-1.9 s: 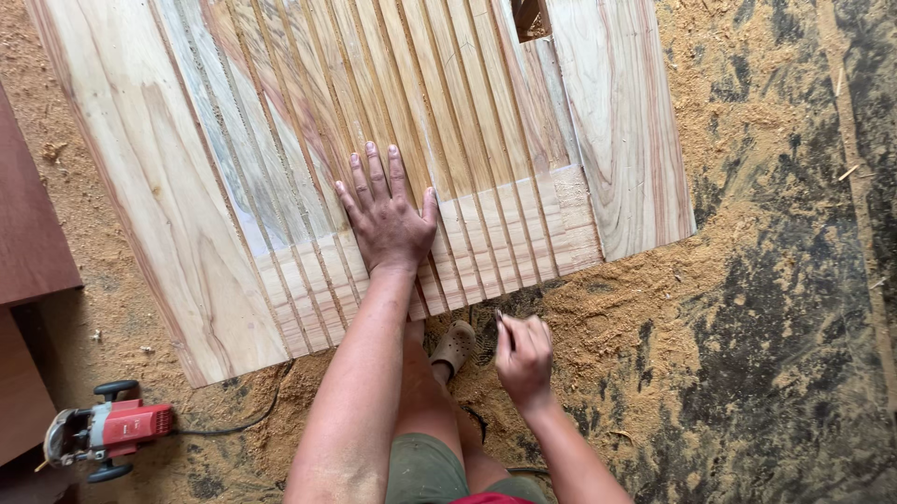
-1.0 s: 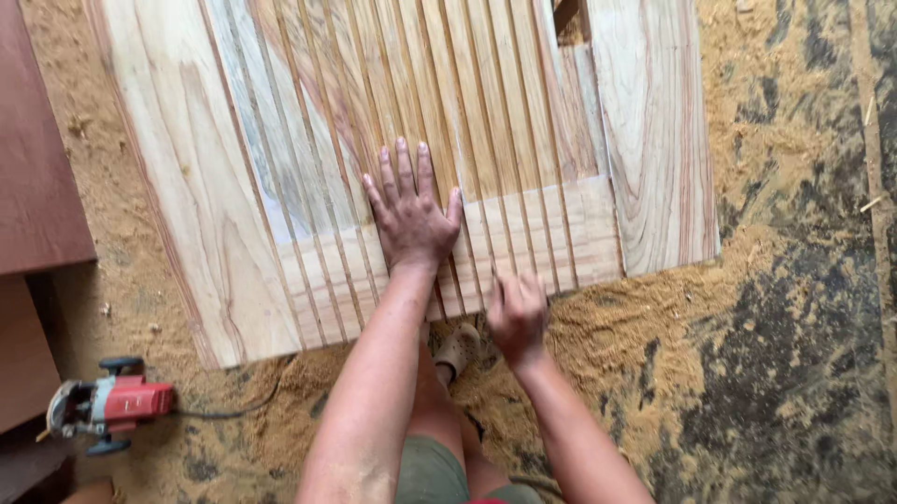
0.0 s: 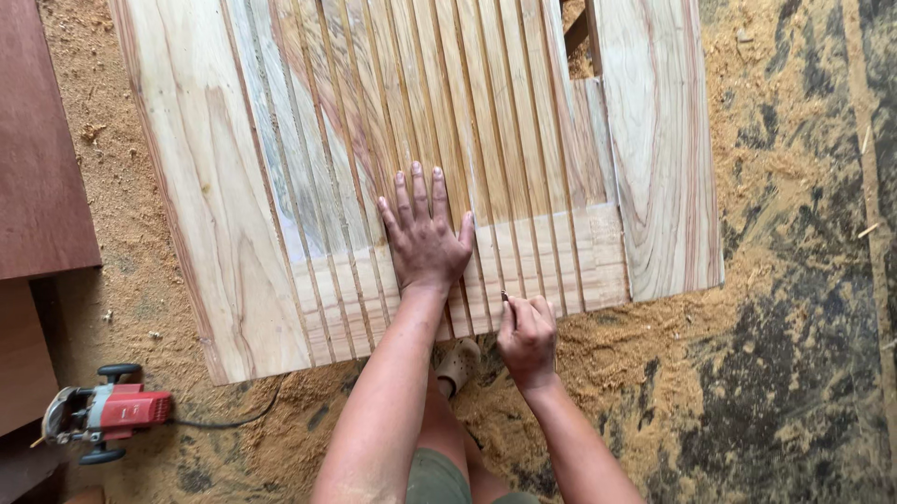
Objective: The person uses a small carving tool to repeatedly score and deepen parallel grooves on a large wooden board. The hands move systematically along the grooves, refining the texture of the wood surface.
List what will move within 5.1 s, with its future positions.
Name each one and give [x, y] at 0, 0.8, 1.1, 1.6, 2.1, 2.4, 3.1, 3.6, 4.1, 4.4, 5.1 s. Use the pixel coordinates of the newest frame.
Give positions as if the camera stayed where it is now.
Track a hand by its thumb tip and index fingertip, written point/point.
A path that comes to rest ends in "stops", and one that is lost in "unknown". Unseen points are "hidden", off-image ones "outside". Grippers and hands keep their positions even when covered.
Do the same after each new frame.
small metal carving tool: [506, 298] [496, 254] [485, 193] [493, 231] [496, 239] [506, 288] [502, 271] [498, 253] [494, 218] [480, 132] [486, 176]
right hand: [506, 288]/[505, 289] [494, 250]/[491, 255] [490, 213]/[489, 220] [498, 255]/[496, 260] [500, 269]/[499, 276] [507, 289]/[504, 293] [502, 271]/[498, 280] [502, 254]/[501, 257] [494, 208]/[493, 205] [487, 154]/[485, 159] [488, 160]/[487, 165]

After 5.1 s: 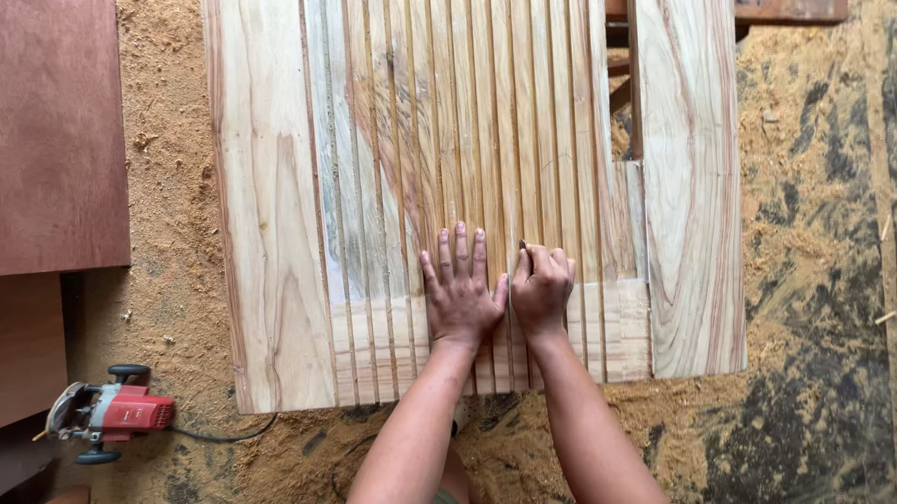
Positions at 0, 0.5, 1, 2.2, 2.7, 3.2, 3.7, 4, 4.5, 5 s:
small metal carving tool: [523, 245] [522, 217] [517, 172] [513, 131] [514, 150] [517, 129] [513, 113] [507, 140] [505, 104] hidden
left hand: [505, 276]/[475, 230] [501, 270]/[476, 224] [500, 261]/[472, 214] [505, 267]/[475, 219] [507, 265]/[477, 219] [506, 269]/[478, 221] [505, 269]/[479, 224] [505, 266]/[475, 229] [517, 106]/[503, 107] [508, 111]/[513, 113]
right hand: [526, 232]/[524, 235] [524, 208]/[521, 214] [517, 171]/[512, 180] [518, 116]/[516, 127] [518, 124]/[513, 126] [520, 120]/[513, 130] [514, 129]/[510, 139] [542, 134]/[557, 132] [594, 146]/[617, 123] [592, 147]/[613, 129]

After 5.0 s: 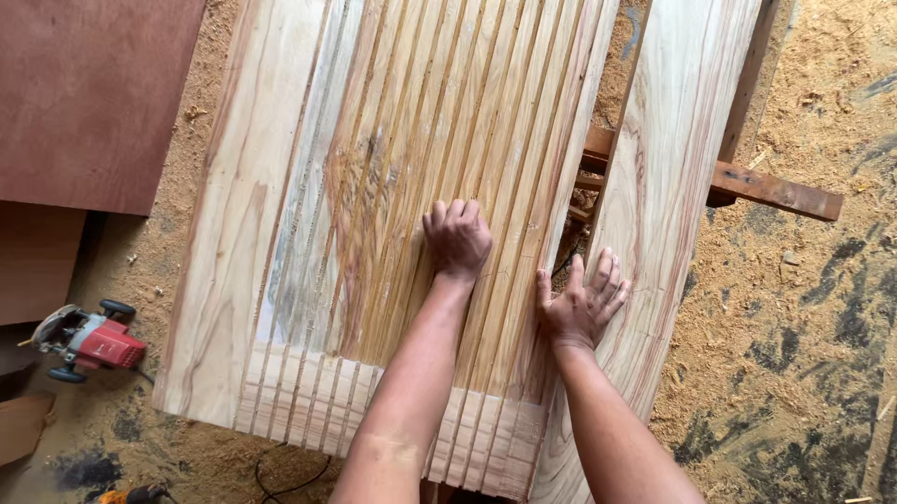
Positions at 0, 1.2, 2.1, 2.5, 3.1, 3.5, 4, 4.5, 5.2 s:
left hand: [465, 224]/[469, 226] [466, 244]/[470, 240] [463, 241]/[467, 236] [462, 249]/[466, 242] [466, 209]/[475, 206] [459, 246]/[467, 247] [463, 231]/[468, 236] [460, 222]/[471, 221] [480, 225]/[467, 228]

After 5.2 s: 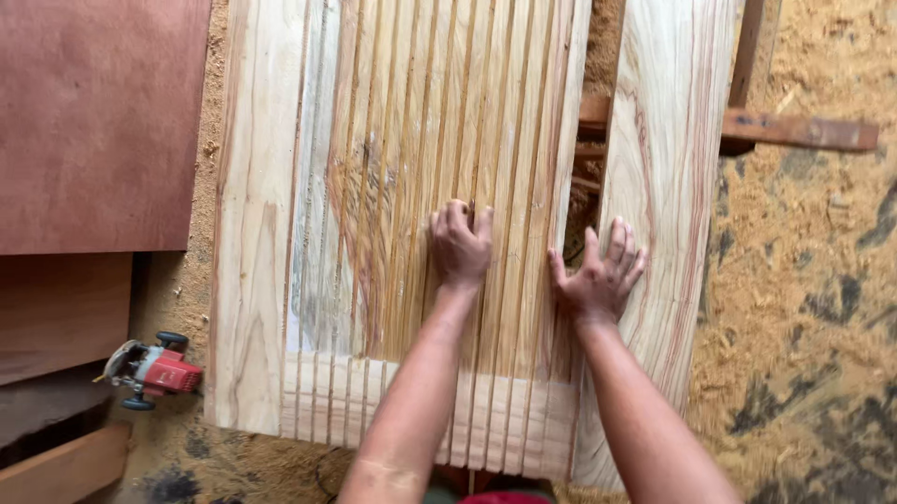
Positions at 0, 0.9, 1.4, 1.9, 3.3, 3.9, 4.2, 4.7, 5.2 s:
small metal carving tool: [469, 213] [466, 226] [467, 206] [469, 203] [464, 202] [468, 188] [469, 186] [470, 173] [463, 219]
left hand: [480, 208]/[468, 213] [469, 130]/[463, 97] [462, 135]/[462, 102] stops
right hand: [553, 248]/[590, 229] [467, 242]/[472, 223] [466, 231]/[470, 210] [466, 232]/[470, 215] [468, 226]/[470, 204] [470, 217]/[470, 198] [472, 219]/[471, 199] [469, 210]/[469, 190] [469, 235]/[467, 213]

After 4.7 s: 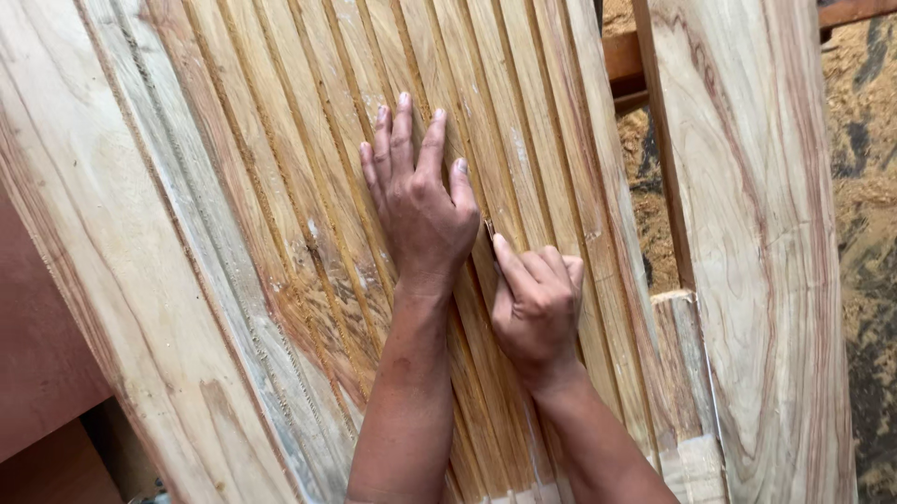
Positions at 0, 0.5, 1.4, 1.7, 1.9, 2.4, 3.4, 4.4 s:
small metal carving tool: [491, 230] [507, 301] [504, 288] [509, 309] [485, 220] [474, 179] [557, 457] [560, 459]
left hand: [449, 165]/[428, 114] [450, 165]/[430, 115] [447, 163]/[429, 112] [444, 160]/[427, 108] [445, 159]/[429, 109] [422, 153]/[400, 95] [432, 150]/[410, 97] [478, 431]/[445, 399]
right hand: [515, 289]/[503, 260] [527, 323]/[511, 292] [520, 305]/[507, 277] [517, 317]/[508, 286] [511, 276]/[499, 240] [491, 217]/[488, 196] [559, 475]/[566, 459] [560, 486]/[567, 467]

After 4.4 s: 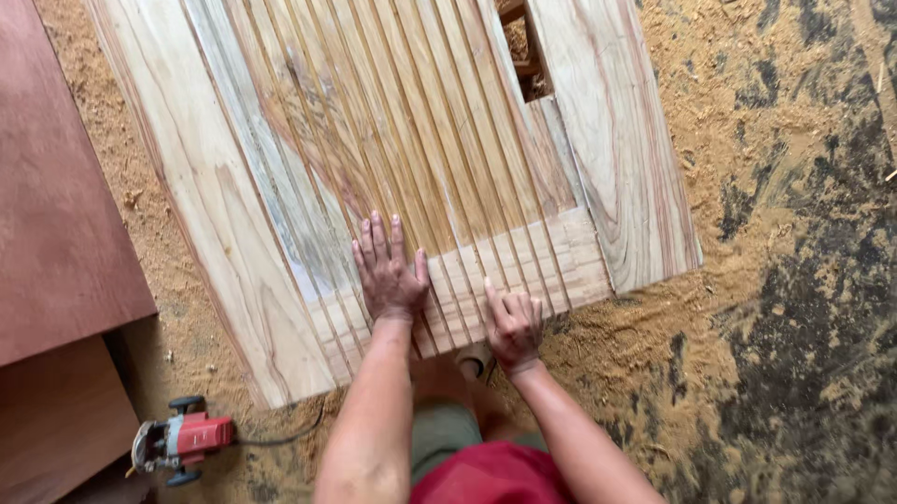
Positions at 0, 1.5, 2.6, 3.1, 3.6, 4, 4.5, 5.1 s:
small metal carving tool: [486, 279] [471, 242] hidden hidden hidden hidden [513, 284] [503, 227]
right hand: [490, 305]/[492, 284] [481, 280]/[481, 263] [467, 274]/[466, 252] [536, 315]/[543, 290] [561, 361]/[571, 332] [528, 330]/[529, 319] [518, 298]/[517, 282] [501, 230]/[502, 218]

